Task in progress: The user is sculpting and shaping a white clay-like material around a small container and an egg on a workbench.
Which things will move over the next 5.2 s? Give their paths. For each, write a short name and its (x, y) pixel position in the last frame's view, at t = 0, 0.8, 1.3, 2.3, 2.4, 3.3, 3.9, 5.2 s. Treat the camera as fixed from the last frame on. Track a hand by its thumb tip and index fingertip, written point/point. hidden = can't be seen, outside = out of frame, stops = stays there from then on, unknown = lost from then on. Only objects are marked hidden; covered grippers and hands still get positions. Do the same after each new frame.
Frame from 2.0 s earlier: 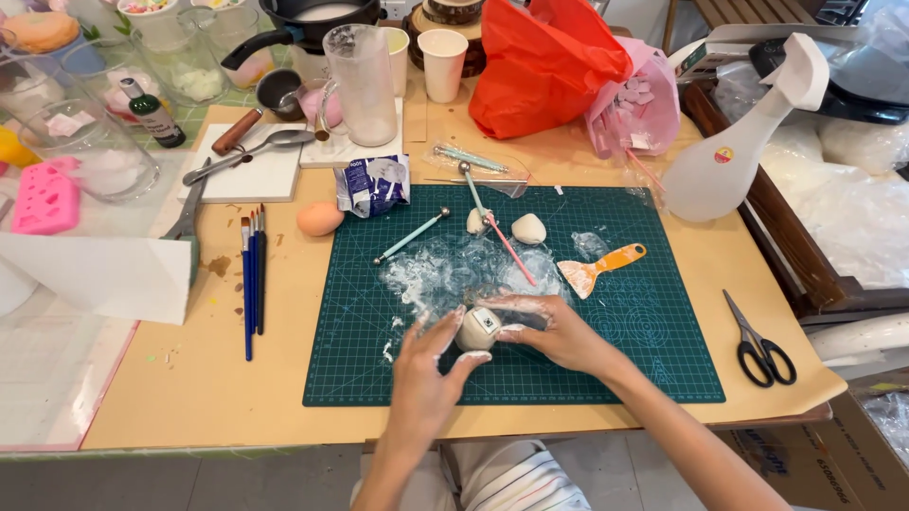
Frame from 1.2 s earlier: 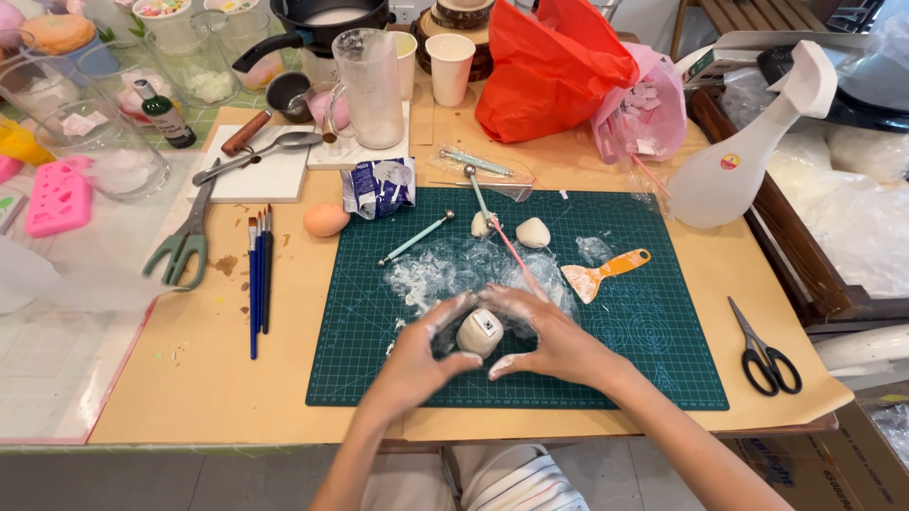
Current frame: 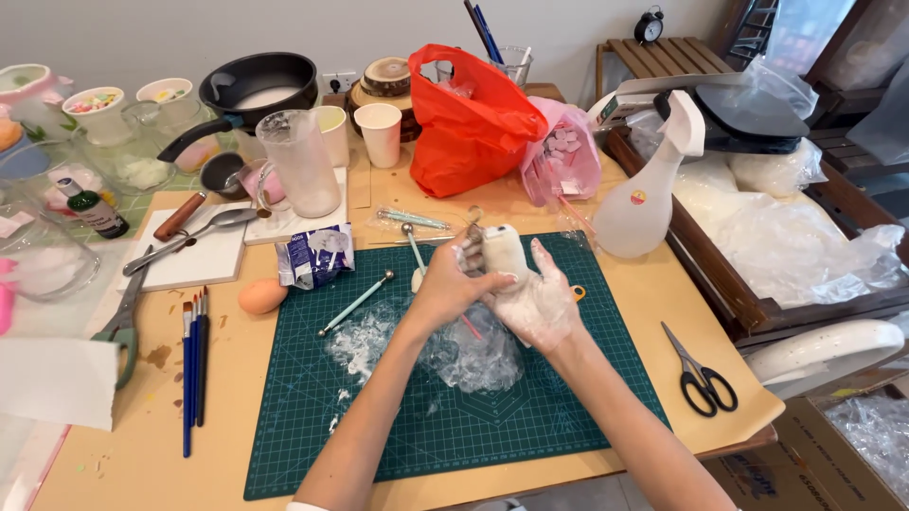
small clay-covered container: (503, 253) (471, 242) (475, 249) (486, 274) (486, 274) (515, 293) (510, 294) (505, 254)
left hand: (512, 283)/(501, 237) (482, 262)/(468, 225) (486, 264)/(471, 233) (486, 307)/(477, 246) (484, 309)/(478, 251) (507, 318)/(508, 273) (493, 311)/(513, 271) (510, 259)/(503, 237)
right hand: (534, 240)/(485, 241) (496, 258)/(475, 250) (499, 265)/(482, 250) (505, 264)/(485, 259) (506, 261)/(485, 255) (531, 240)/(479, 242) (532, 236)/(486, 255) (530, 253)/(503, 242)

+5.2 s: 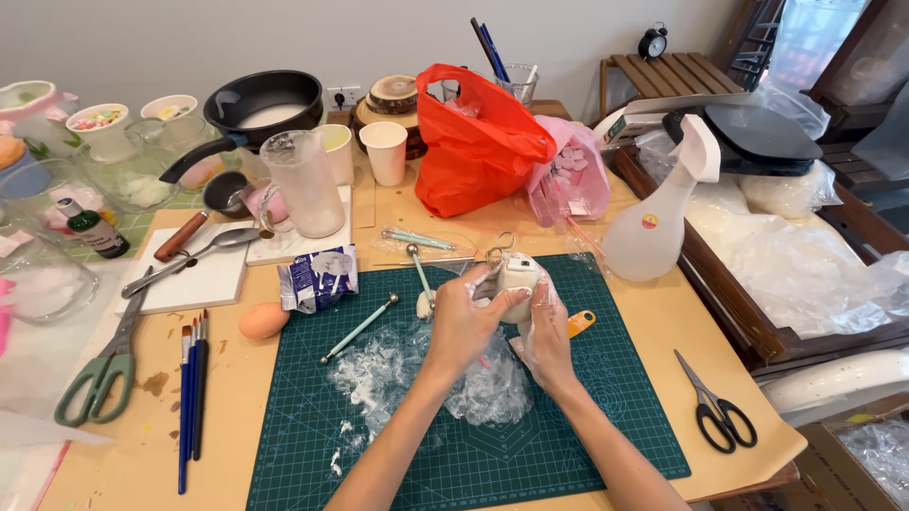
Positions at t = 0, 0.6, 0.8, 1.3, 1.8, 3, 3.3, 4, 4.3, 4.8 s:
small clay-covered container: (517, 285) (509, 291) (503, 295) (511, 293) (519, 298) (522, 287) (516, 290) (526, 296) (535, 299) (552, 301)
left hand: (523, 293)/(515, 268) (498, 285)/(503, 279) (493, 283)/(497, 279) (499, 289)/(502, 280) (502, 312)/(487, 274) (523, 317)/(507, 278) (518, 309)/(504, 278) (523, 308)/(519, 283) (532, 312)/(524, 287) (537, 314)/(530, 290)
right hand: (544, 284)/(514, 270) (528, 285)/(508, 267) (520, 292)/(503, 273) (530, 288)/(507, 270) (519, 291)/(496, 278) (554, 269)/(533, 266) (535, 282)/(514, 267) (544, 282)/(531, 273) (542, 283)/(536, 275) (562, 275)/(548, 281)

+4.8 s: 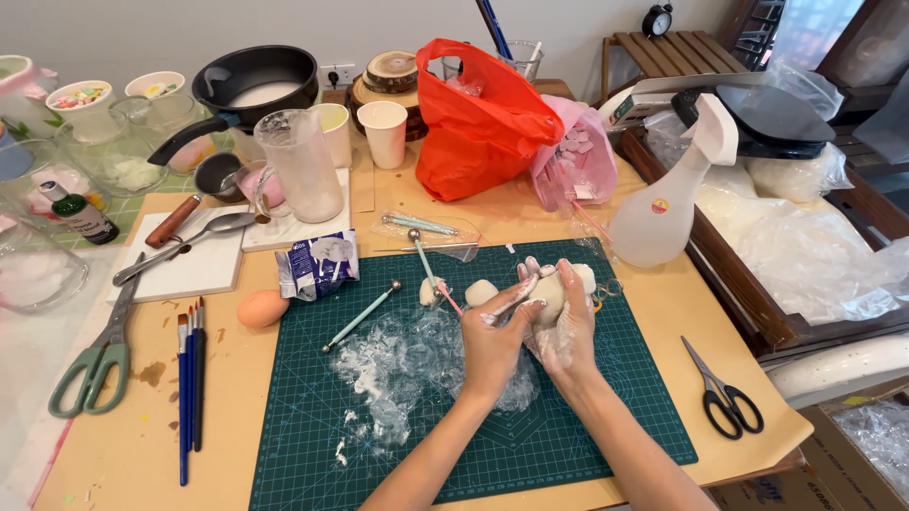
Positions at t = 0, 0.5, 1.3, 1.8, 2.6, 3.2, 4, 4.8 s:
small clay-covered container: (557, 292) (557, 294) (555, 291) (541, 293) (525, 281) (520, 258) (534, 280) (538, 287)
left hand: (542, 306)/(534, 281) (531, 301)/(534, 284) (541, 307)/(537, 284) (512, 292)/(522, 285) (504, 291)/(512, 277) (507, 288)/(501, 266) (509, 295)/(517, 281) (528, 293)/(515, 263)
right hand: (567, 266)/(553, 272) (562, 269)/(553, 274) (551, 274)/(547, 273) (545, 271)/(522, 260) (529, 275)/(509, 256) (553, 265)/(524, 243) (525, 285)/(521, 262) (508, 288)/(518, 278)

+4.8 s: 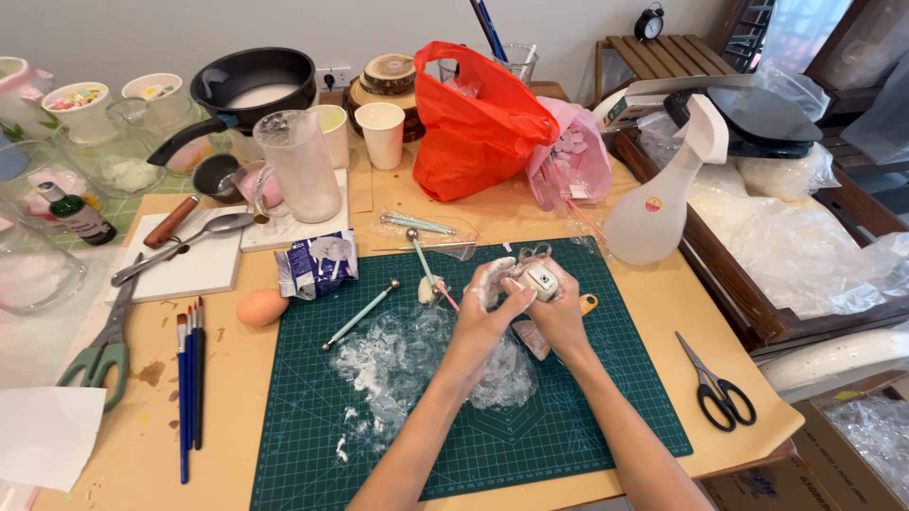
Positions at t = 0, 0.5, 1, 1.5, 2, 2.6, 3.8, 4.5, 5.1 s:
small clay-covered container: (535, 284) (521, 284) (522, 284) (528, 282) (529, 283) (527, 282) (520, 287) (517, 278) (515, 273)
left hand: (526, 290)/(513, 261) (500, 262)/(482, 231) (521, 286)/(518, 235) (527, 282)/(517, 233) (531, 285)/(520, 231) (534, 280)/(523, 234) (526, 287)/(520, 261) (524, 279)/(521, 256) (524, 292)/(520, 261)
right hand: (506, 285)/(516, 275) (508, 301)/(501, 276) (536, 287)/(532, 264) (540, 279)/(527, 259) (539, 278)/(527, 261) (550, 285)/(531, 258) (545, 291)/(535, 263) (515, 307)/(529, 274) (519, 305)/(524, 277)

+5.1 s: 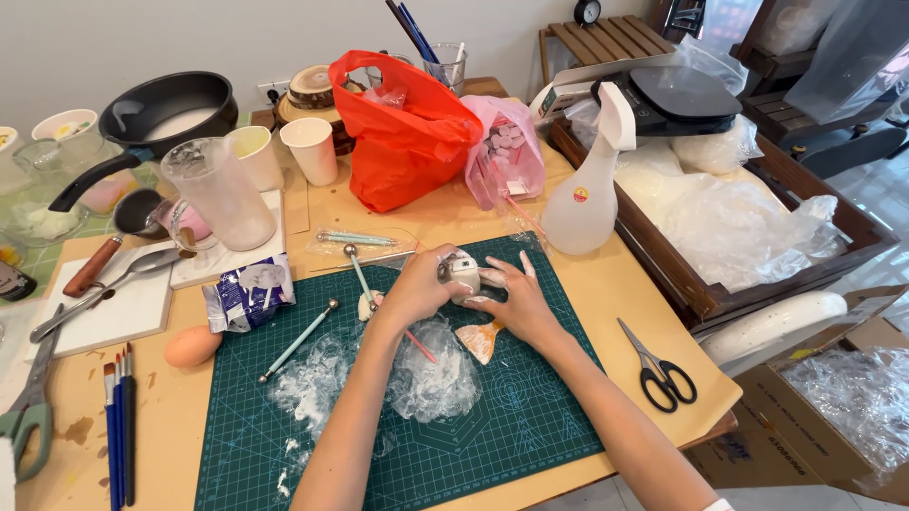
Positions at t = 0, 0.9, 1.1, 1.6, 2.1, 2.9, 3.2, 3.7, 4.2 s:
larger white clay lump: hidden (428, 304) (427, 305) (393, 342) (418, 368) (449, 329) (467, 338) (446, 334) (421, 331)
pink sculpting stick: (419, 343) (419, 343) (419, 343) (419, 343) (419, 343) (419, 343) (406, 332) (403, 359) (403, 359)
teal large-ball sculpting tool: (361, 277) (361, 277) (361, 277) (361, 277) (361, 277) (318, 288) (308, 285) stops
left hand: (469, 294)/(464, 262) (422, 306)/(418, 262) (430, 331)/(430, 289) (364, 333)/(381, 310) (331, 350)/(336, 339) (381, 331)/(392, 311) (380, 326)/(385, 322) (384, 316)/(364, 292) (390, 320)/(367, 270)
right hand: (468, 307)/(473, 278) (479, 310)/(489, 252) (491, 283)/(497, 248) (391, 346)/(374, 310) (413, 348)/(392, 348) (443, 304)/(427, 308) (454, 304)/(436, 305) (438, 306)/(419, 315) (409, 286)/(395, 307)

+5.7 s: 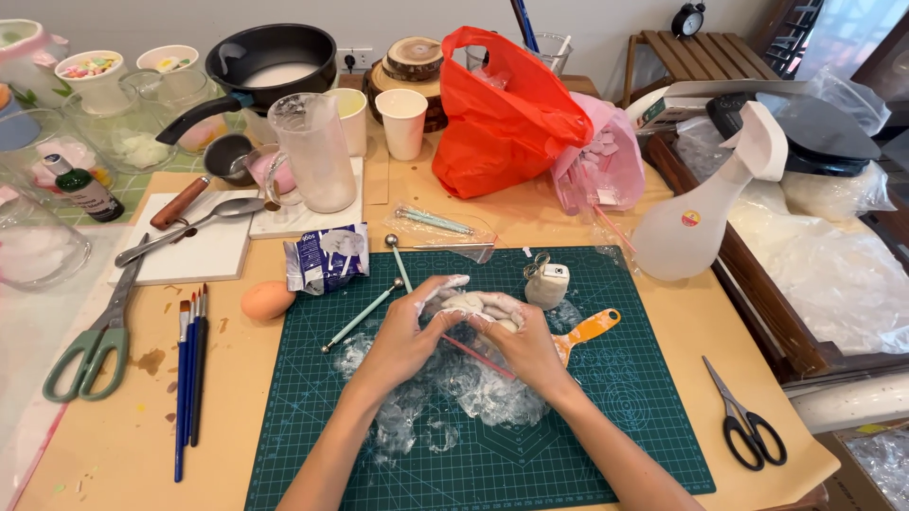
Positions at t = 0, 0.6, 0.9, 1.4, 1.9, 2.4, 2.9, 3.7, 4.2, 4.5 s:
larger white clay lump: (490, 318) (491, 328) (490, 325) (505, 338) (481, 313) (467, 311) (461, 319) (467, 327) (484, 332) (487, 338)
smaller white clay lump: (460, 302) (440, 285) hidden hidden hidden (428, 299) stops
brown egg: (267, 299) (267, 299) (267, 299) (267, 299) (267, 299) (267, 299) (267, 299) (267, 299) (252, 299) (409, 336)
left hand: (462, 314)/(463, 278) (445, 301)/(447, 268) (452, 289)/(458, 269) (477, 306)/(480, 290) (487, 328)/(465, 289) (467, 324)/(467, 297) (459, 313)/(465, 295) (425, 315)/(414, 268) (270, 308)/(245, 289) (425, 368)/(407, 316)
right hand: (473, 319)/(465, 300) (485, 308)/(465, 296) (483, 307)/(467, 309) (514, 286)/(500, 323) (509, 290)/(491, 265) (501, 284)/(453, 295) (490, 292)/(447, 301) (475, 313)/(452, 309) (507, 286)/(458, 298) (491, 299)/(444, 298)

